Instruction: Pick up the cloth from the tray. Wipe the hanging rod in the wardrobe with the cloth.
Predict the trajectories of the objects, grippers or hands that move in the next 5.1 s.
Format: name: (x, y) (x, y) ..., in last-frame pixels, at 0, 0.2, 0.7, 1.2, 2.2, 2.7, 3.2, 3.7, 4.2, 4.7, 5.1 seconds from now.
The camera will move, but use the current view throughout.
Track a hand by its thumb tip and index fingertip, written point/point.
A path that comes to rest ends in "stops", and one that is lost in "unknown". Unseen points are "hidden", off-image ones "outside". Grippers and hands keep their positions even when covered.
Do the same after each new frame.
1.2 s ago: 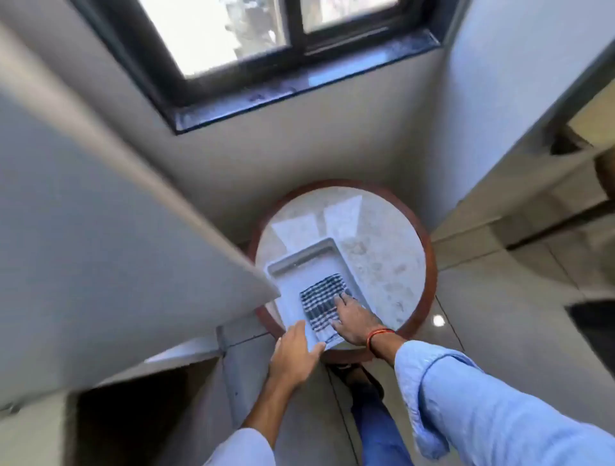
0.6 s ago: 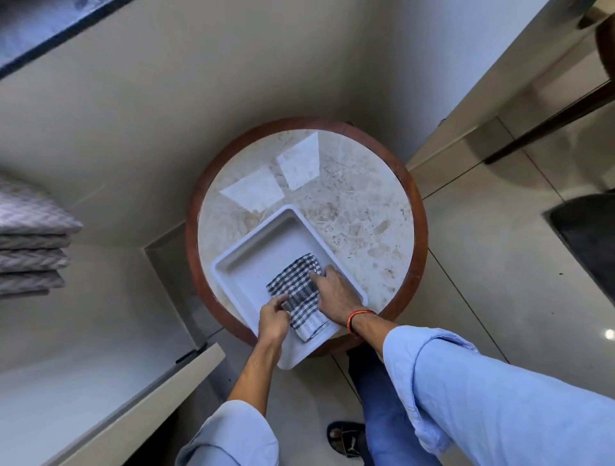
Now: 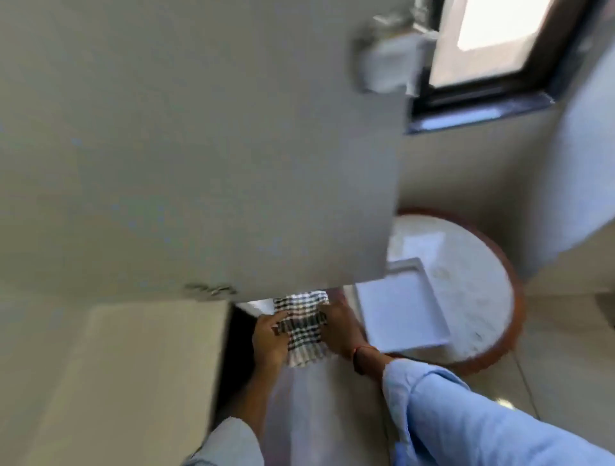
black and white checkered cloth: (302, 328) (147, 384) hidden hidden hidden hidden hidden hidden hidden hidden hidden
left hand: (282, 341)/(289, 318) (121, 409)/(127, 373) unknown
right hand: (326, 325)/(318, 321) (186, 369)/(163, 358) unknown

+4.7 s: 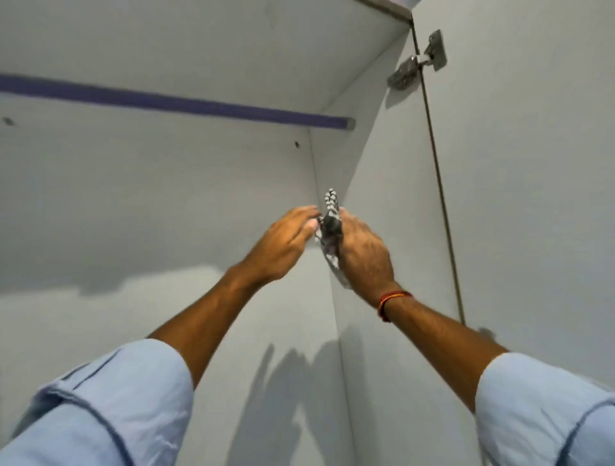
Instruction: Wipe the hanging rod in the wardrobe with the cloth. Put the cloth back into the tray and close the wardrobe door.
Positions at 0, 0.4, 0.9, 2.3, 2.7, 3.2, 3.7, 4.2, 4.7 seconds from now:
black and white checkered cloth: (331, 231) outside hidden hidden hidden hidden hidden hidden hidden
wardrobe door with keyhole lock: (533, 197) (533, 197) (533, 197) (533, 197) outside (539, 387) (408, 319) (384, 332) (367, 309)
plain wardrobe door with black handle: outside outside outside outside outside outside outside outside (27, 387)
left hand: (315, 225)/(322, 221) (480, 455)/outside outside unknown
right hand: (329, 241)/(341, 215) outside unknown

